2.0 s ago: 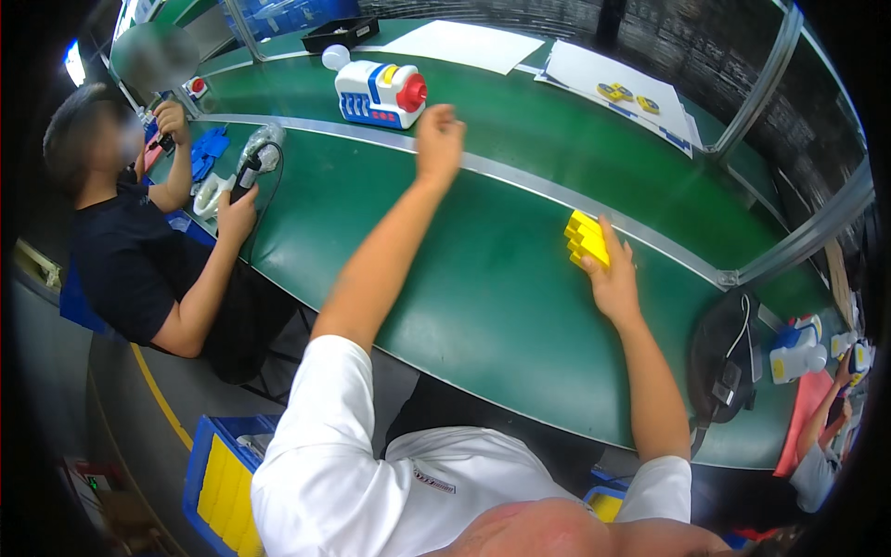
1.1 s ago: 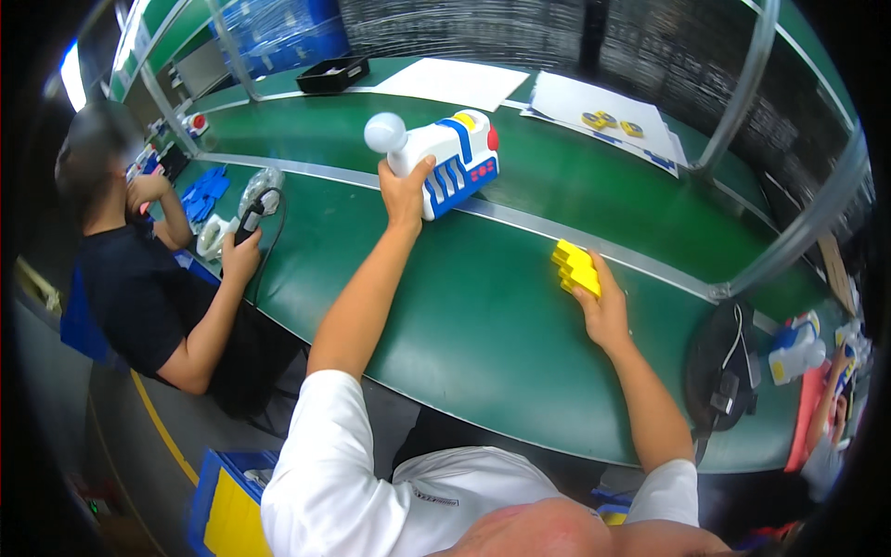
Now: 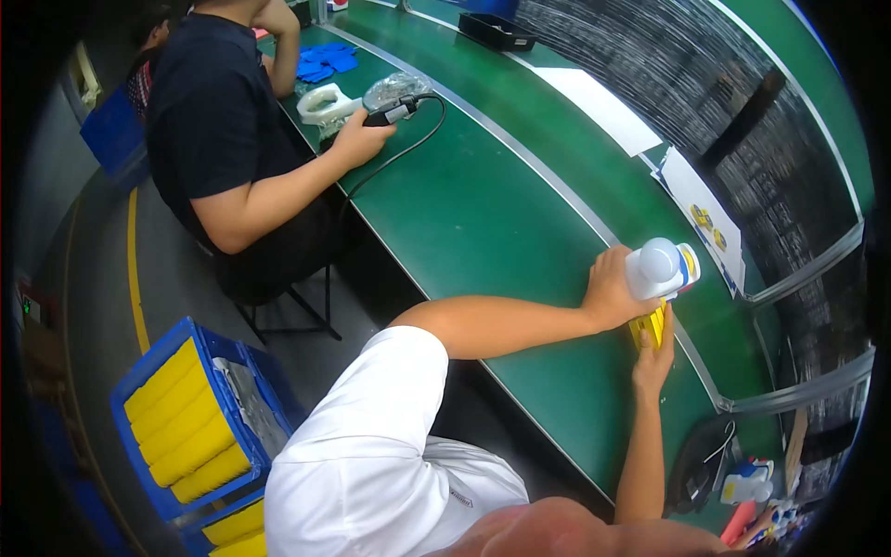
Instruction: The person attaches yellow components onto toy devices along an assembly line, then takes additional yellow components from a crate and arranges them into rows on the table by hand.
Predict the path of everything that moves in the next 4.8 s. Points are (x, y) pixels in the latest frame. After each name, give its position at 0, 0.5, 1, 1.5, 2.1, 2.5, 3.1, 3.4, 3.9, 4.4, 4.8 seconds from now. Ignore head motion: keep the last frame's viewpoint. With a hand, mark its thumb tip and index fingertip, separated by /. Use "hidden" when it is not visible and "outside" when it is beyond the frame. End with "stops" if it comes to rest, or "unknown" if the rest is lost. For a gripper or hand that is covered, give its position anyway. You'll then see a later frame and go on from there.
white and blue toy device: (663, 272) (656, 264) (651, 261) (650, 267) (648, 268) (647, 257) (711, 272) stops
small bunch of yellow components: (647, 326) (646, 314) (650, 304) (642, 310) (640, 303) (651, 283) (701, 275) stops
left hand: (652, 300)/(629, 249) (640, 295)/(620, 244) (638, 284)/(613, 241) (639, 291)/(616, 245) (638, 291)/(616, 244) (614, 252)/(619, 238) (626, 254)/(634, 281) (485, 390)/(550, 393) (529, 393)/(549, 368) (588, 467)/(592, 435) (590, 469)/(599, 450)
right hand: (645, 326)/(666, 303) (632, 323)/(653, 305) (632, 315)/(652, 294) (620, 322)/(664, 297) (622, 318)/(666, 288) (619, 265)/(669, 275) (647, 316)/(687, 303) (658, 488)/(667, 476) outside outside outside

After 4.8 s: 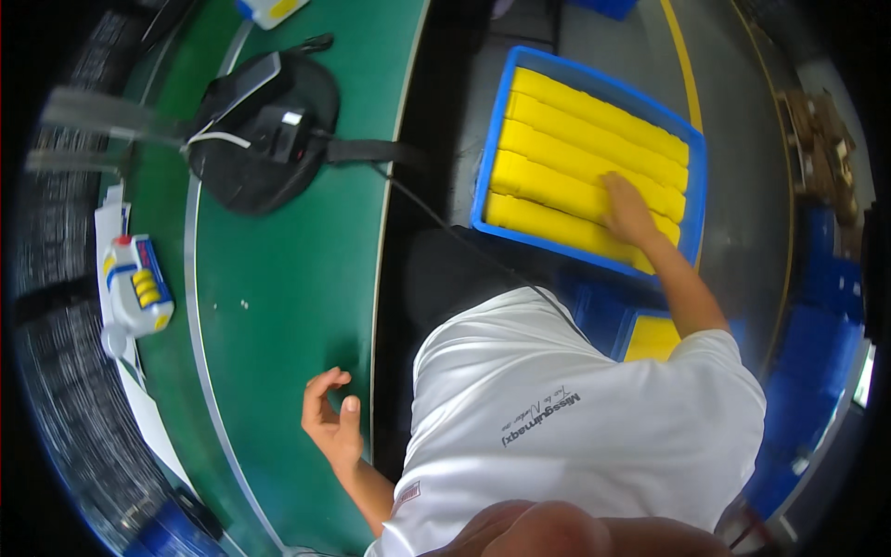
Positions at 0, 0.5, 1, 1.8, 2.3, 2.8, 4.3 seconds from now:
stack of yellow components with dark labels: hidden hidden (527, 167) (495, 214) (246, 406) (242, 468) (247, 473)
left hand: (355, 398)/(335, 374) (382, 392)/(369, 383) (380, 372)/(372, 366) (429, 317)/(404, 256) (257, 406)/(224, 415) (242, 456)/(239, 472) (281, 402)/(256, 386)
right hand: (604, 214)/(604, 174) (495, 190)/(497, 150) (491, 178)/(495, 140) (477, 259)/(481, 188) (469, 213)/(463, 155) (546, 153)/(544, 129) (510, 185)/(526, 139)

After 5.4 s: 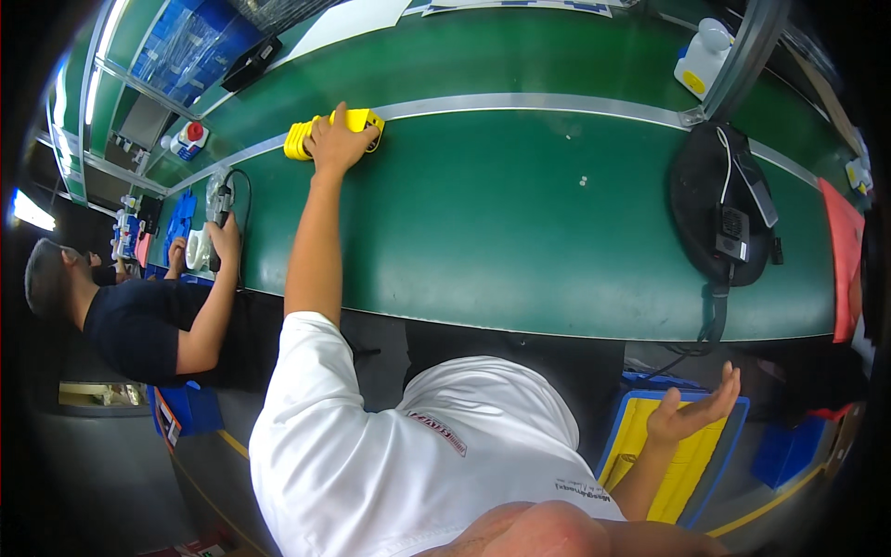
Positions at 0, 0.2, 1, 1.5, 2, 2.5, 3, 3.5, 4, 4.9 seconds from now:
stack of yellow components with dark labels: (302, 141) (302, 141) (302, 146) (327, 131) (355, 122) (333, 136) (326, 138) stops
stack of yellow components with dark labels: (354, 130) (349, 128) (354, 129) (363, 126) (393, 116) (368, 129) (366, 136) (356, 133) stops
left hand: (374, 130)/(344, 107) (372, 127)/(340, 101) (269, 132)/(258, 145) (302, 116)/(295, 117) (329, 112)/(320, 115) (303, 120)/(313, 120) (294, 123)/(309, 126) (260, 143)/(277, 136) (267, 130)/(272, 121) (301, 119)/(303, 113)
right hand: (680, 389)/(728, 379) (698, 405)/(728, 398) (655, 371)/(697, 359) (360, 117)/(389, 86) (396, 74)/(391, 80) (349, 75)/(356, 82) (325, 102)/(340, 118) (494, 54)/(484, 30) (674, 472)/(674, 492) (637, 455)/(628, 500)

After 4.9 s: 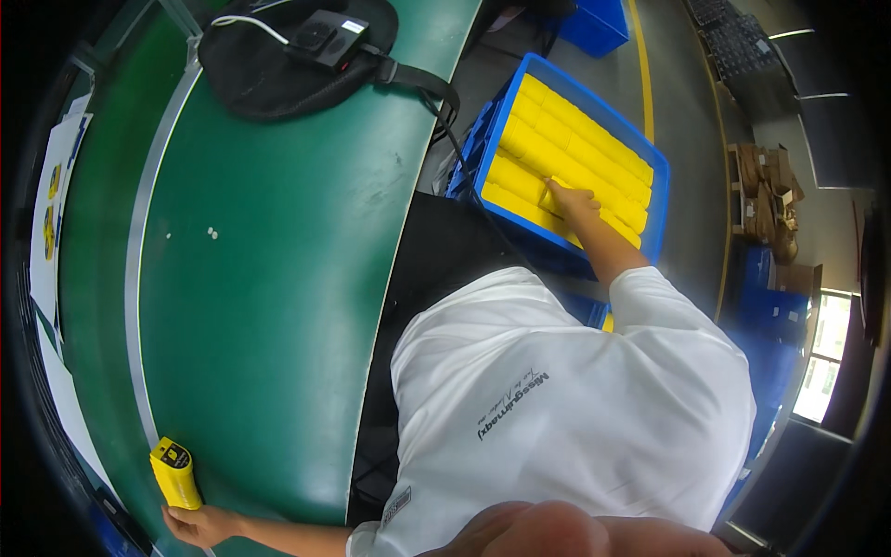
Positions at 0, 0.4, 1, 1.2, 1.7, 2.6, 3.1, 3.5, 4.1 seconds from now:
stack of yellow components with dark labels: (567, 203) (558, 197) (563, 198) (585, 132) (264, 360) (161, 416) (160, 427) stops
left hand: (168, 512)/(161, 507) (166, 499)/(159, 494) (165, 503)/(159, 497) (174, 506)/(162, 493) (347, 343)/(211, 373) (170, 381)/(142, 445) (230, 467)/(201, 519) (460, 536)/(448, 547) (644, 342)/(647, 345)
right hand: (547, 184)/(594, 198) (541, 183)/(574, 191) (558, 179)/(573, 187) (618, 132)/(569, 103) (319, 379)/(212, 311) (257, 351)/(181, 331) (300, 364)/(229, 386) (418, 473)/(418, 493) (367, 406)/(359, 427)

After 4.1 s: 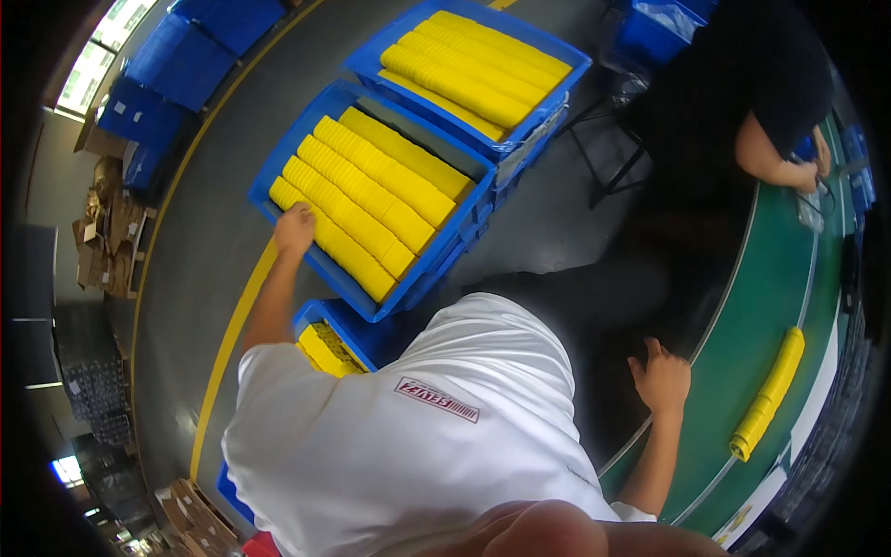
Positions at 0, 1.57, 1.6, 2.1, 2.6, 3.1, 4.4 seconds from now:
short stack of yellow components with blue labels: hidden (430, 204) (428, 202) (436, 194) (641, 242) (738, 350) (781, 330)
left hand: (312, 213)/(308, 204) (453, 204)/(444, 203) (453, 203)/(444, 203) (453, 187)/(448, 189) (645, 203)/(648, 213) (733, 349)/(740, 334) (758, 307)/(793, 287)
right hand: (635, 360)/(651, 343) (633, 353)/(648, 339) (633, 352)/(648, 339) (629, 348)/(645, 333) (655, 279)/(646, 250) (731, 344)/(739, 341) (698, 333)/(734, 333)

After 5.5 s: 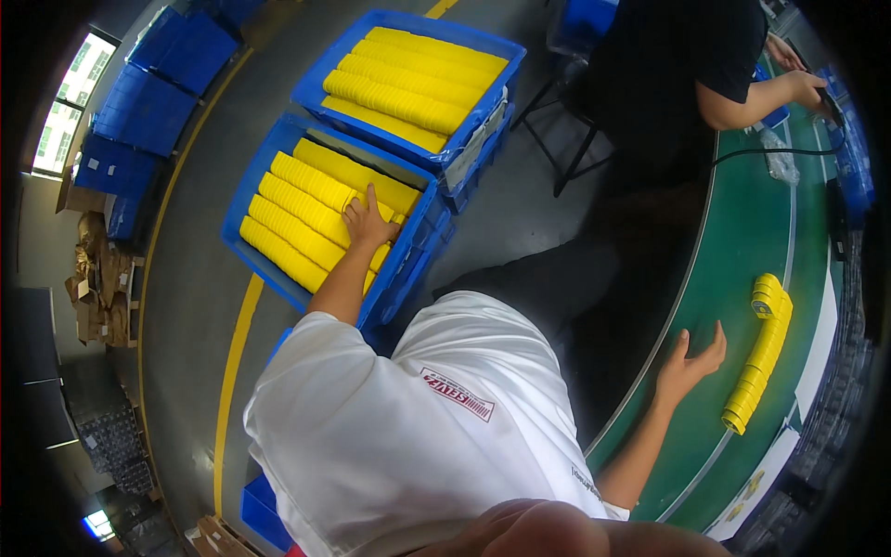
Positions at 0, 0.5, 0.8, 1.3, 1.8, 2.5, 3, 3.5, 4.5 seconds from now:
stack of yellow components with blue labels: (373, 216) (362, 214) (359, 204) (556, 161) (731, 338) (741, 337) (744, 331) (747, 333) (755, 341)
left hand: (398, 225)/(370, 182) (379, 221)/(363, 182) (382, 212)/(365, 174) (530, 188)/(546, 113) (709, 345)/(758, 328) (721, 345)/(770, 325) (718, 338)/(768, 294) (719, 338)/(773, 294) (358, 206)/(326, 174)
right hand: (687, 332)/(719, 323) (670, 328)/(708, 317) (668, 326)/(707, 316) (626, 316)/(644, 301) (586, 311)/(594, 294) (591, 317)/(600, 297) (585, 313)/(587, 303) (579, 314)/(585, 299) (614, 341)/(621, 317)

